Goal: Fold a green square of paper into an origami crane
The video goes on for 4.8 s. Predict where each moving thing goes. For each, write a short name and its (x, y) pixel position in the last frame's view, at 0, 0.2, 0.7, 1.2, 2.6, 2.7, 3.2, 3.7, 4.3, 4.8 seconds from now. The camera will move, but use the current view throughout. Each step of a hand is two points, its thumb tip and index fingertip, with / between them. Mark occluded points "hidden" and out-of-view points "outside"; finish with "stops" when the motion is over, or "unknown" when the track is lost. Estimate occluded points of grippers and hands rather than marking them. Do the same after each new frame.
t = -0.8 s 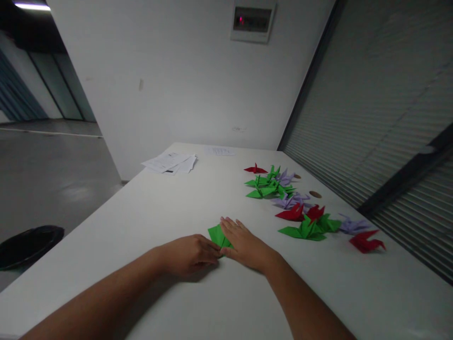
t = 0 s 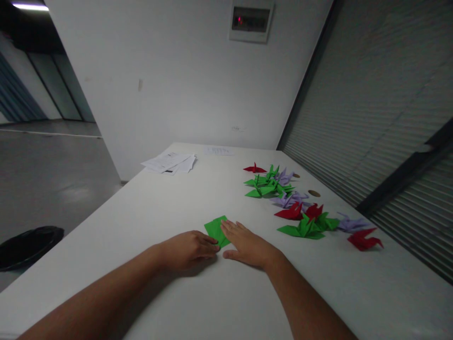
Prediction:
left hand: (211, 258)/(222, 263) (211, 259)/(223, 263) (212, 259)/(220, 264) (210, 244)/(213, 245) (207, 241)/(209, 245) (207, 240)/(208, 245) (215, 251)/(218, 237) (210, 232)/(209, 226) (205, 230)/(207, 216) (214, 250)/(217, 256)
right hand: (223, 257)/(219, 227) (223, 257)/(219, 227) (227, 243)/(221, 225) (229, 241)/(222, 243) (232, 236)/(221, 230) (233, 237)/(220, 232) (229, 227)/(224, 229) (221, 229)/(222, 216) (222, 232)/(220, 222) (227, 235)/(225, 232)

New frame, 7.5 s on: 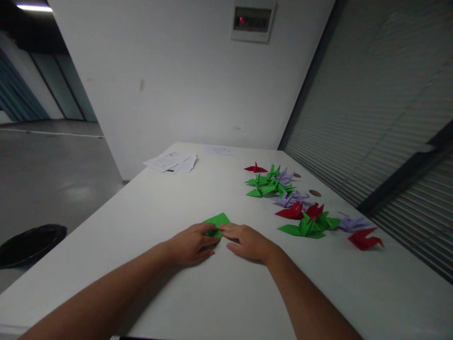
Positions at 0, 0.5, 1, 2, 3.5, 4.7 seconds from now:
green folded origami paper: (217, 225) (217, 225) (217, 223) (216, 225) (221, 238) (220, 230)
right hand: (229, 246)/(216, 234) (240, 239)/(222, 223) (234, 247)/(213, 235) (236, 241)/(219, 226) (229, 234)/(221, 226) (229, 232)/(228, 229)

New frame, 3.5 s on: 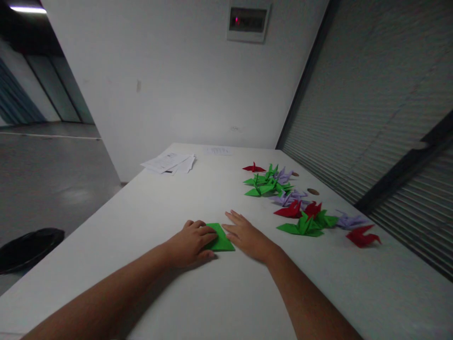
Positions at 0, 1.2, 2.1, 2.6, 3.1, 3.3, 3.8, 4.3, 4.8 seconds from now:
right hand: (228, 234)/(220, 226) (227, 232)/(227, 229) (227, 235)/(218, 232) (228, 239)/(218, 238) (228, 240)/(219, 243) (228, 240)/(217, 242) (224, 246)/(214, 229) unknown

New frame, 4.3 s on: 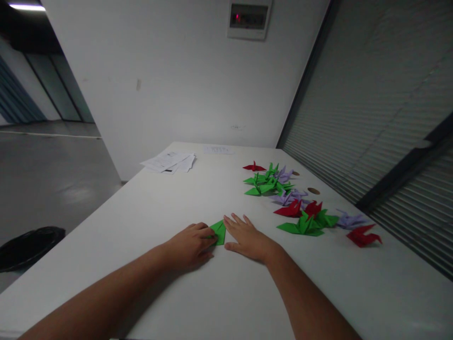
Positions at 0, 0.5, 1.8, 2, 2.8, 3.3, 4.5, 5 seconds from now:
green folded origami paper: (219, 232) (219, 228) (217, 230) (217, 230) (213, 230) (212, 236) (213, 241) (213, 241)
left hand: (211, 255)/(219, 245) (211, 252)/(221, 238) (210, 251)/(218, 241) (210, 251)/(217, 240) (204, 236)/(209, 232) (204, 237)/(214, 229) (198, 243)/(208, 229) (199, 247)/(206, 228)

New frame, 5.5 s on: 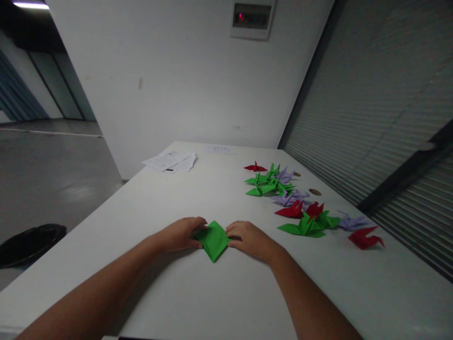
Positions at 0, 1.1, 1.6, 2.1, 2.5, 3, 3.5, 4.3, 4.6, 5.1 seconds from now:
left hand: (200, 246)/(208, 226) (199, 238)/(207, 232) (202, 233)/(209, 227) (203, 232)/(209, 227) (203, 232)/(207, 228) (202, 232)/(206, 229) stops
right hand: (227, 243)/(223, 242) (224, 243)/(218, 232) (224, 235)/(216, 223) (222, 233)/(215, 223) (223, 233)/(222, 236) (226, 233)/(224, 233) (234, 242)/(221, 228) (225, 245)/(225, 242) (227, 250)/(224, 244) (225, 249)/(223, 243)

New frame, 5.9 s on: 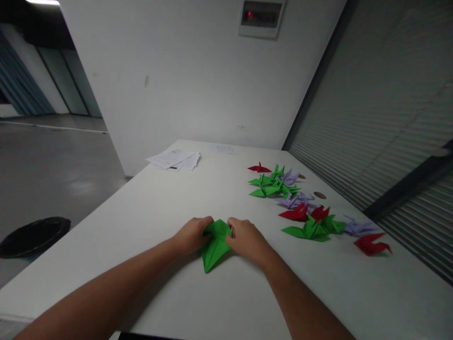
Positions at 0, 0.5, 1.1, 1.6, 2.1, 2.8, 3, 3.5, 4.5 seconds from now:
green folded origami paper: (215, 244) (216, 246) (215, 243) (215, 247) (216, 241) (222, 234) (222, 234) (221, 229) (223, 230)
left hand: (206, 236)/(211, 233) (206, 236)/(212, 232) (206, 236)/(211, 234) (205, 236)/(212, 232) (207, 235)/(212, 228) (218, 258)/(223, 258) (217, 260)/(224, 258) (215, 259)/(218, 266) (217, 261)/(220, 267)
right hand: (230, 236)/(230, 235) (231, 245)/(226, 231) (227, 244)/(229, 238) (225, 241)/(228, 241) (225, 237)/(229, 239) (229, 233)/(231, 234) (229, 232)/(232, 234) (227, 226)/(232, 232) (227, 217)/(230, 223)

